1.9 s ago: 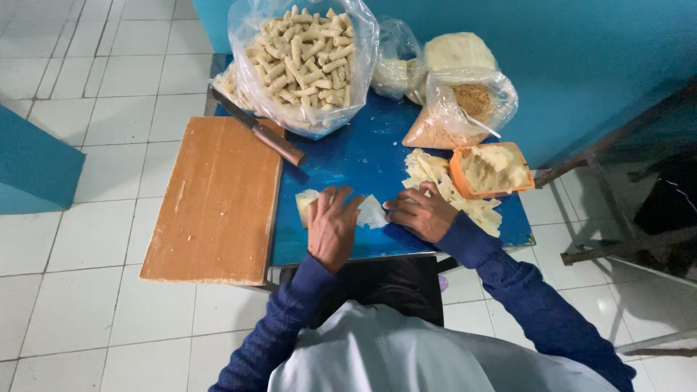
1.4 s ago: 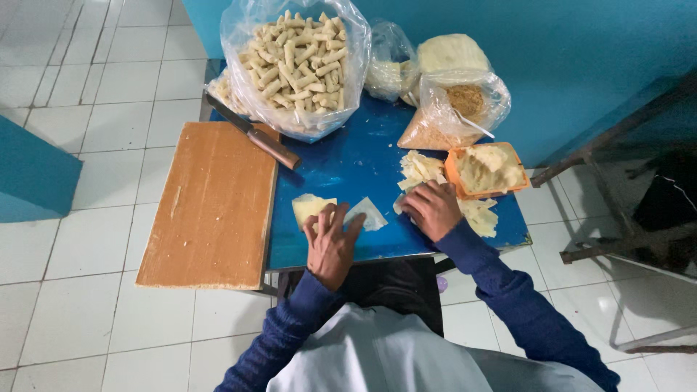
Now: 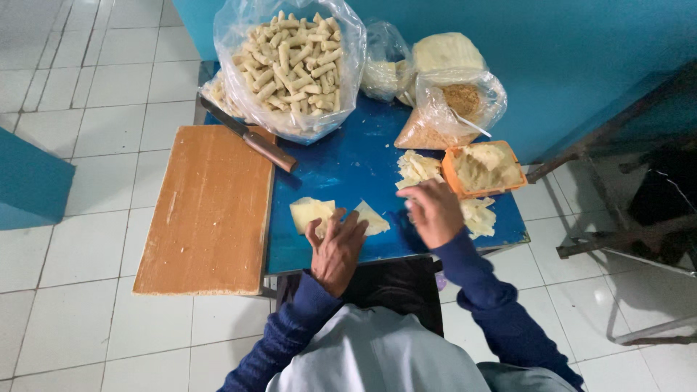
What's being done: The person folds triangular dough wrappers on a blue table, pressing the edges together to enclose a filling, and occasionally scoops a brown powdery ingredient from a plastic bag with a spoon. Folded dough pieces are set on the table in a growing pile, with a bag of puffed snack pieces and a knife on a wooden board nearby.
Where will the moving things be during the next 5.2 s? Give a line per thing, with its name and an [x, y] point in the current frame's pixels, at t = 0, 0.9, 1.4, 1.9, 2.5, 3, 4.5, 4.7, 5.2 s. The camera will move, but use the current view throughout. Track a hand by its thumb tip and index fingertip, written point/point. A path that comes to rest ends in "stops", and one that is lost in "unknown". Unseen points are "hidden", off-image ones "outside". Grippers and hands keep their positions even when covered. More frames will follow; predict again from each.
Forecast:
left hand: [361, 239]/[364, 223] [357, 238]/[363, 223] [355, 243]/[360, 223] [354, 244]/[359, 225] [352, 245]/[359, 227] [353, 243]/[360, 225] [352, 227]/[344, 216] [350, 231]/[351, 220] [352, 231]/[357, 218]
right hand: [412, 202]/[402, 195] [467, 202]/[479, 190] [465, 198]/[461, 165] [405, 219]/[375, 192] [480, 221]/[462, 193] [458, 207]/[434, 180] [483, 120]/[485, 112] [488, 111]/[485, 106] [493, 107]/[492, 108]

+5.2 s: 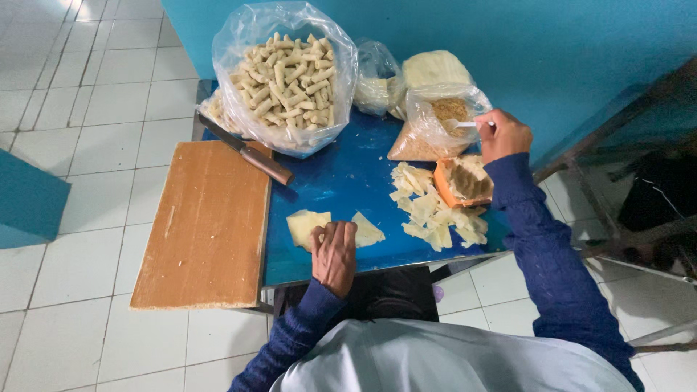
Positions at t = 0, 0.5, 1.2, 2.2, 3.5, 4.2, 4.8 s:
white plastic spoon: [464, 124] [467, 123] [473, 121] [382, 237] [463, 127] stops
left hand: [348, 242]/[352, 230] [349, 237]/[338, 227] [354, 239]/[350, 226] [348, 242]/[346, 221] stops
right hand: [482, 120]/[481, 120] [490, 123]/[486, 123] [502, 126]/[502, 126] [413, 240]/[401, 238] [385, 239]/[391, 235] stops

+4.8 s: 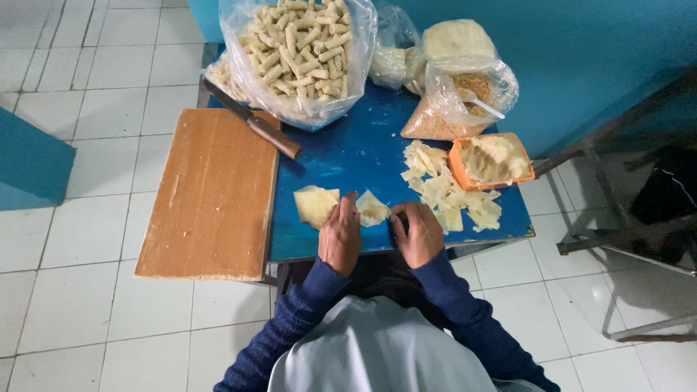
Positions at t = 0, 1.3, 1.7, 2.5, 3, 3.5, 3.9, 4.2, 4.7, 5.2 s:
thin dough wrapper with filling: [371, 210] [371, 210] [370, 209] [371, 210] [369, 207] [370, 204] [370, 205] [369, 206] [368, 201] [367, 190]
left hand: [356, 214]/[355, 195] [357, 218]/[355, 194] [359, 218]/[356, 194] [368, 230]/[364, 211] [367, 230]/[363, 216] [358, 210]/[364, 200] [366, 211]/[364, 209] [364, 209]/[364, 205] [356, 199]/[357, 196] [326, 203]/[317, 176]
right hand: [394, 216]/[398, 213] [392, 214]/[397, 213] [385, 217]/[388, 211] [387, 214]/[385, 207] [382, 214]/[385, 209] [376, 203]/[376, 199] [374, 211]/[376, 205] [373, 210]/[375, 205] [384, 214]/[374, 201] [388, 194]/[365, 169]

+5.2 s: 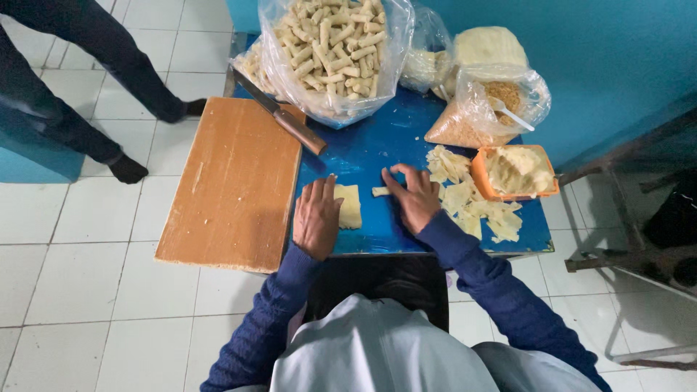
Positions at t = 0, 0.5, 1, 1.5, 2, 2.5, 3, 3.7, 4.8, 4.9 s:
small stack of pale yellow dough wrappers: [344, 206] [349, 209] [351, 211] [360, 197] [363, 195] [356, 212] [344, 209] [359, 199] [348, 210] [359, 208]
thin translucent dough wrapper: hidden hidden hidden hidden hidden [359, 191] [381, 163] [383, 169] stops
left hand: [341, 201]/[334, 173] [344, 208]/[333, 187] [348, 208]/[334, 192] [344, 190]/[345, 180] [338, 191]/[352, 175] [326, 198]/[357, 188] [322, 197]/[340, 181] [337, 196]/[350, 172] [342, 208]/[339, 188] [355, 206]/[352, 186]
right hand: [403, 197]/[382, 170] [394, 193]/[392, 153] [399, 189]/[388, 159] [371, 127]/[360, 114] [371, 207]/[372, 180] [359, 193]/[365, 182] [387, 169]/[390, 140] [364, 204]/[367, 197] [404, 169]/[402, 167] [407, 163]/[403, 164]

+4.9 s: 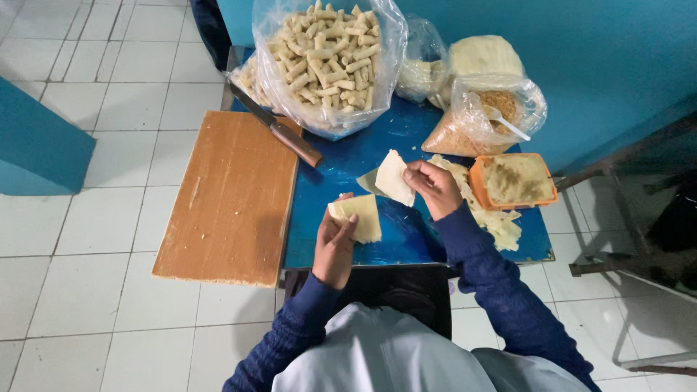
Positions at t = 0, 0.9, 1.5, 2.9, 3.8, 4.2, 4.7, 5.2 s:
small stack of pale yellow dough wrappers: [357, 219] [375, 213] [373, 228] [381, 227] [380, 231] [381, 232] [365, 234] [344, 239]
thin translucent dough wrapper: hidden hidden hidden hidden [390, 223] [390, 217] [396, 207] [387, 235]
left hand: [354, 216]/[351, 195] [349, 206]/[369, 188] [376, 218]/[356, 196] [379, 220]/[384, 215] [375, 223]/[377, 226] [375, 220]/[383, 222] [356, 220]/[363, 217] [334, 220]/[344, 218]
right hand: [406, 172]/[401, 172] [401, 223]/[397, 209] [410, 208]/[401, 210] [395, 219]/[397, 215] [402, 214]/[399, 218] [391, 217]/[401, 212] [414, 203]/[406, 196] [396, 224]/[387, 224]

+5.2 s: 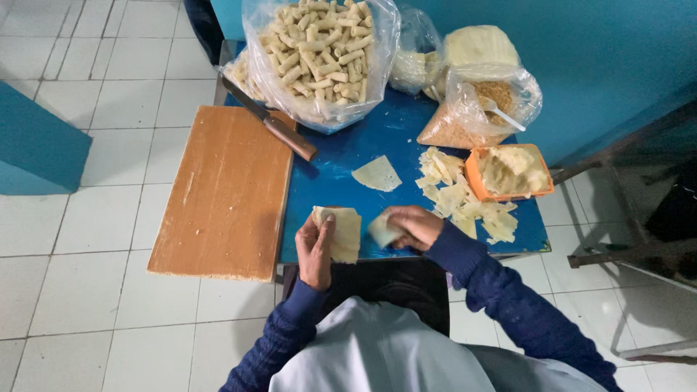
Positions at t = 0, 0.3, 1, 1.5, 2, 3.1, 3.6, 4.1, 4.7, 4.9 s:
small stack of pale yellow dough wrappers: [341, 233] [338, 231] [339, 233] [351, 235] [354, 246] [353, 207] [364, 205] stops
thin translucent dough wrapper: [384, 229] [405, 223] [374, 183] [380, 180] [380, 180] [380, 180] [380, 180] [380, 180] [380, 180] hidden
left hand: [331, 215]/[341, 212] [327, 215]/[338, 213] [324, 213]/[337, 222] [336, 215]/[351, 217] [334, 214]/[357, 225] [324, 205]/[339, 184] [355, 208]/[352, 178] [345, 198]/[355, 176] [363, 203]/[360, 177] [357, 203]/[358, 179]
right hand: [393, 218]/[384, 218] [402, 211]/[406, 217] [390, 193]/[380, 178] [385, 205]/[378, 188] [395, 194]/[384, 194] [383, 204]/[380, 188] [373, 208]/[370, 203] [372, 210]/[373, 205] [381, 199]/[381, 201] [398, 186]/[396, 188]

